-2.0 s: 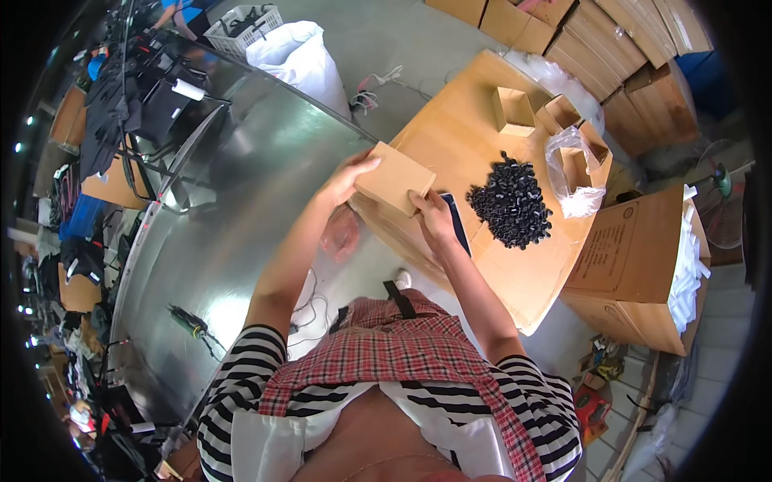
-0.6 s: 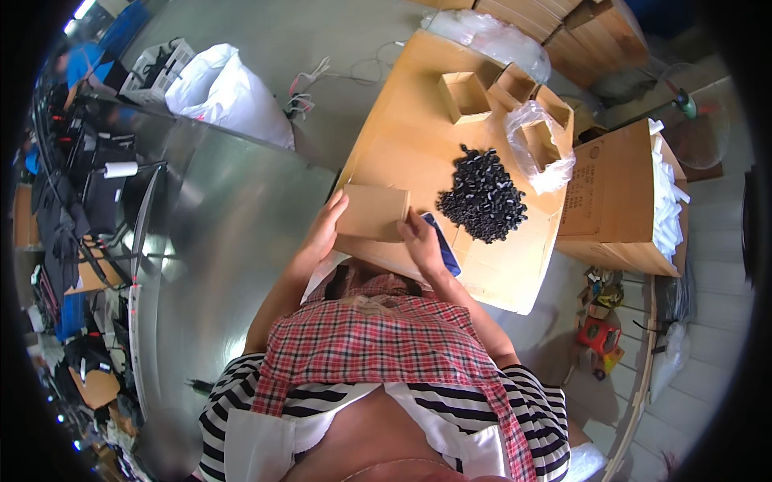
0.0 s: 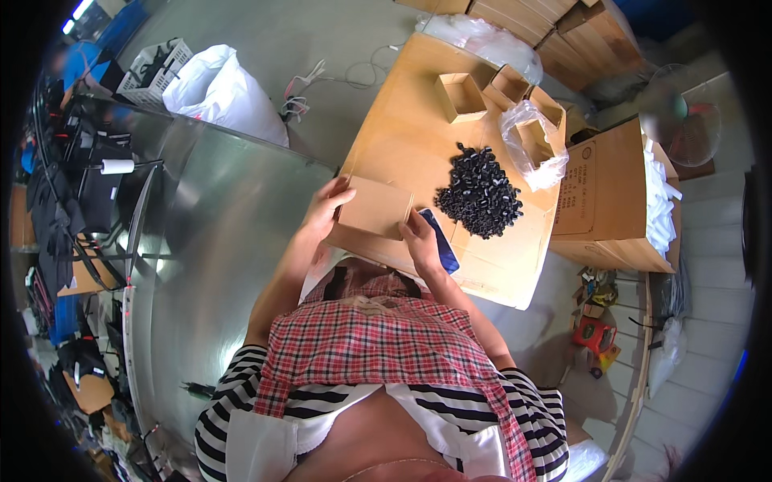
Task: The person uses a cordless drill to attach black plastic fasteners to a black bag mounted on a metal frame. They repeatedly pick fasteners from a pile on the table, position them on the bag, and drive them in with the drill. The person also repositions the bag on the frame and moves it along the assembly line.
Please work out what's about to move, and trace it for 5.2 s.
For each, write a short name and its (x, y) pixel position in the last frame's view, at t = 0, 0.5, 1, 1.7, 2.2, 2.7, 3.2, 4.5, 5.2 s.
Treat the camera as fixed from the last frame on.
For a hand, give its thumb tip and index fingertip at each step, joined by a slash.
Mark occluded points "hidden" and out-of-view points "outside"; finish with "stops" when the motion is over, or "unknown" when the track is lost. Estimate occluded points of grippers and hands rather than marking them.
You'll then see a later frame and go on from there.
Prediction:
small brown cardboard box: (375, 207) (390, 221) (410, 166) (426, 141) (426, 141) (426, 141) (426, 141) (431, 115) hidden
small brown cardboard box: (461, 96) (461, 96) (461, 96) (469, 86) (436, 124) (437, 123) (430, 122) (433, 107) hidden
left hand: (352, 190)/(351, 176) (375, 197)/(368, 164) (421, 155)/(413, 115) (347, 219)/(341, 187) (336, 247)/(329, 218) (331, 268)/(321, 242) (335, 271)/(325, 245) (336, 287)/(323, 263) (314, 309)/(292, 292)
right hand: (398, 225)/(406, 207) (413, 225)/(417, 213) (462, 216)/(467, 201) (470, 114)/(467, 111) (471, 143)/(464, 143) (468, 143)/(461, 142) (460, 142)/(455, 139) (418, 135)/(411, 94) (303, 203)/(285, 174)

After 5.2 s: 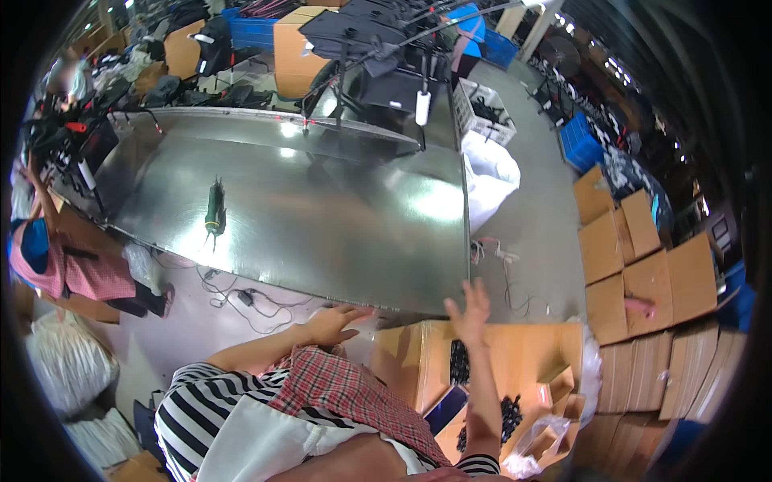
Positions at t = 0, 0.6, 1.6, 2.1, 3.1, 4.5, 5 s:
green electric drill: (216, 207) (216, 207) (216, 207) (216, 207) (217, 212) (237, 276) (212, 273)
metal stroller frame with black bag: (374, 66) (380, 58) (323, 127) (360, 158) (345, 156) stops
small black plastic fastener: hidden hidden hidden hidden hidden (338, 203) (279, 197)
left hand: (356, 335)/(367, 312) (276, 255)/(266, 234) (282, 214)/(287, 186) (284, 207)/(285, 200) (225, 208)/(214, 214) (210, 315)/(263, 237) (178, 296)/(243, 237)
right hand: (447, 305)/(466, 283) (437, 69)/(459, 71) (307, 217)/(329, 224) (300, 252)/(317, 247) (358, 349)/(367, 340) (337, 215)/(339, 197) (286, 200)/(275, 186)

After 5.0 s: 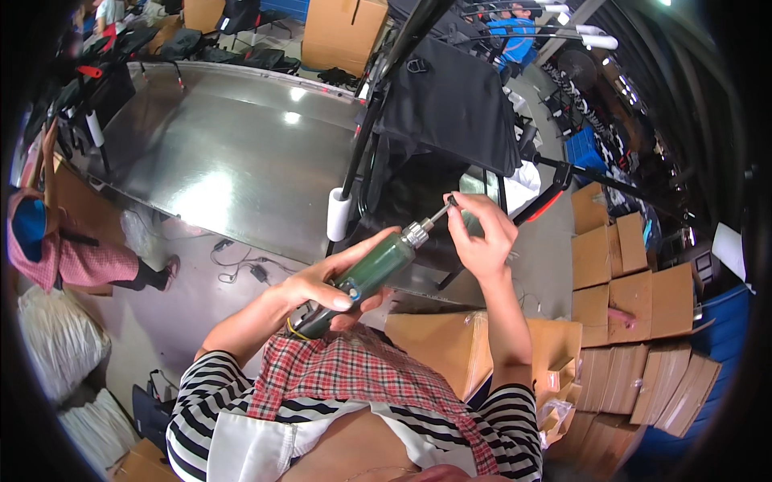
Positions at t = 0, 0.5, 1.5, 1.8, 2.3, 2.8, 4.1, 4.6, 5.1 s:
green electric drill: (365, 276) (266, 209) (313, 74) (298, 75) (230, 77) (256, 204) (268, 179) (288, 173) (306, 188)
metal stroller frame with black bag: (440, 145) (432, 104) (384, 58) (421, 95) (409, 61) (425, 230) (432, 170) (453, 184) (464, 184)
small black plastic fastener: (452, 201) (384, 116) (409, 58) (400, 53) (362, 36) (296, 55) (391, 48) (469, 36) (479, 26)
left hand: (349, 312)/(394, 234) (265, 272)/(335, 170) (324, 143)/(373, 106) (325, 158)/(362, 99) (311, 181)/(335, 95) (278, 251)/(277, 132) (292, 278)/(313, 127) (327, 304)/(357, 116) (360, 299)/(384, 114)
right hand: (454, 204)/(457, 192) (449, 104)/(456, 80) (382, 200)/(369, 170) (409, 70)/(410, 63) (510, 7)/outside (430, 299)/(431, 244) (461, 14)/outside (494, 45)/outside (492, 42)/outside

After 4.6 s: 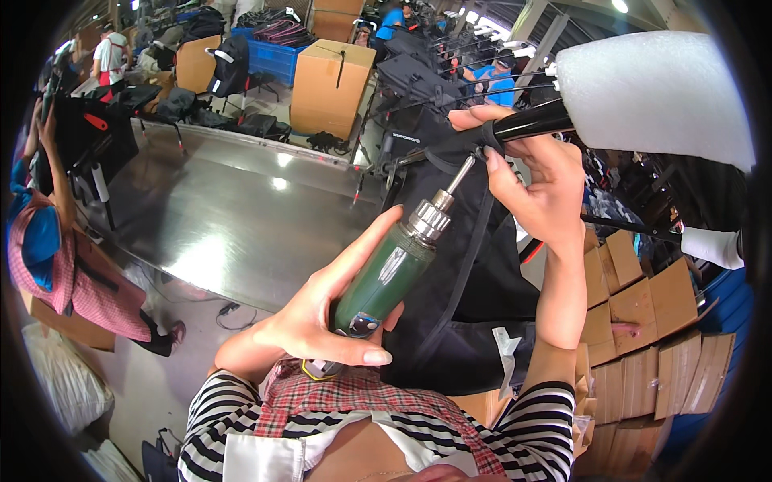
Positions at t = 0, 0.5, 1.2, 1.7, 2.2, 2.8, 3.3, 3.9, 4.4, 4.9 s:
green electric drill: (380, 282) (406, 293) (386, 348) (398, 349) (401, 354) (431, 351) (405, 347) (340, 257) (298, 241) (316, 236)
metal stroller frame with black bag: (464, 259) (471, 257) (453, 271) (453, 271) (453, 271) (453, 271) (453, 271) (453, 271) (453, 271) (461, 274)
small black plastic fastener: hidden hidden hidden hidden hidden (534, 264) (516, 262) (437, 175) (360, 103) (361, 95)
left hand: (388, 363)/(392, 217) (415, 356)/(414, 216) (359, 406)/(406, 295) (341, 404)/(438, 336) (391, 406)/(411, 297) (423, 417)/(452, 297) (394, 415)/(425, 285) (305, 322)/(353, 179) (272, 274)/(316, 175) (308, 267)/(320, 173)
right hand: (494, 153)/(477, 106) (493, 152)/(488, 107) (555, 344)/(556, 340) (514, 374)/(517, 374) (514, 368)/(518, 370) (527, 274)/(539, 258) (514, 271)/(522, 253) (365, 332)/(361, 302) (405, 179)/(396, 190) (463, 166)/(469, 138)

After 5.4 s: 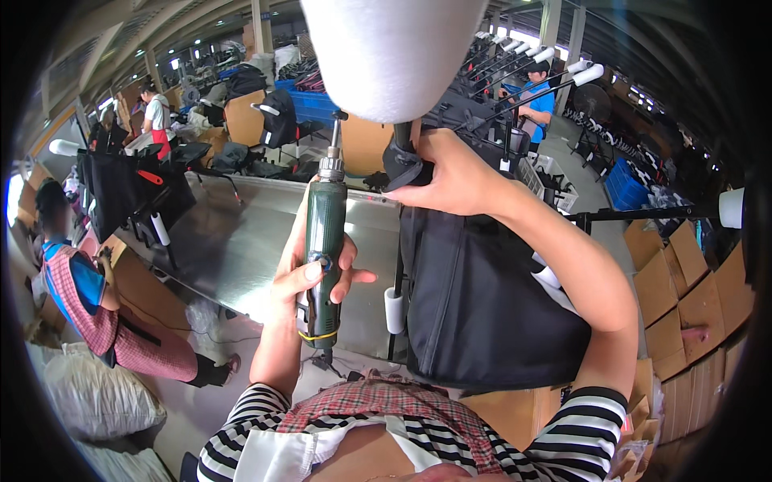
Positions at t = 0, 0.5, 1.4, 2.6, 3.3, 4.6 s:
green electric drill: (324, 247) (345, 203) (358, 286) (402, 301) (317, 358) (369, 319)
metal stroller frame with black bag: (482, 277) (478, 285) (468, 285) (482, 286) (485, 271) (226, 225)
small black plastic fastener: (340, 116) (340, 67) (402, 174) (419, 167) hidden hidden
left hand: (317, 266)/(324, 194) (358, 215)/(324, 137) (378, 336)/(359, 229) (408, 331)/(413, 252) (321, 352)/(320, 326) (365, 308)/(367, 318)
right hand: (394, 194)/(399, 169) (422, 178)/(431, 176) (432, 178)/(424, 153) (434, 174)/(425, 151) (570, 224)/(580, 209) (409, 191)/(415, 178)

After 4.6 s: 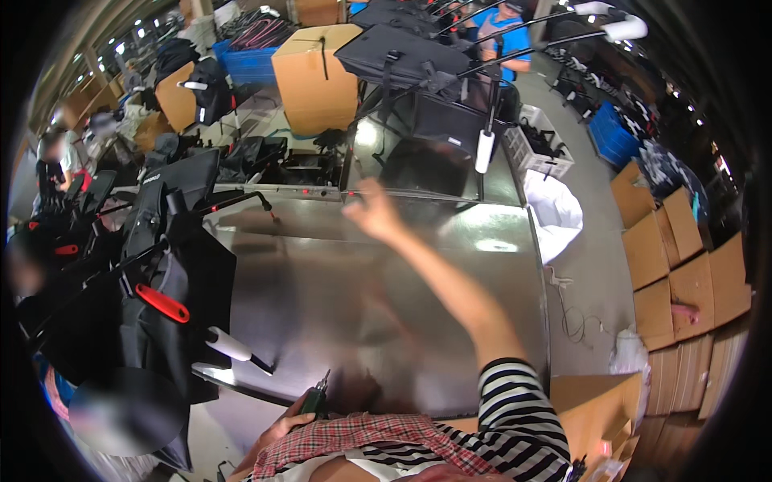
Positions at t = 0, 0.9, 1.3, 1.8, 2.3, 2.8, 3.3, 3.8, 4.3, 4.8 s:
green electric drill: (310, 406) (323, 409) (306, 454) (336, 467) (385, 472) outside outside outside (236, 467) (221, 436)
metal stroller frame with black bag: (416, 84) (436, 203) (450, 265) (462, 333) (456, 311) (456, 311) (456, 311) (456, 311) (458, 265) (437, 272)
small black plastic fastener: hidden hidden hidden hidden hidden (559, 436) (426, 451) (377, 460) (252, 440) (211, 366)
left hand: (300, 406)/(311, 393) (330, 423)/(332, 389) (315, 467)/(320, 427) (340, 477)/(349, 442) outside/(390, 455) outside/(402, 465) outside outside/(331, 466) outside/(256, 427) (205, 460)/(237, 384)
right hand: (347, 207)/(357, 181) (423, 261)/(435, 263) (430, 380)/(451, 358) (424, 463)/(435, 453) (554, 442)/(558, 439) (557, 438)/(561, 437) (428, 453)/(429, 452) (385, 458)/(376, 466) (399, 232)/(395, 191) (400, 233)/(410, 230)

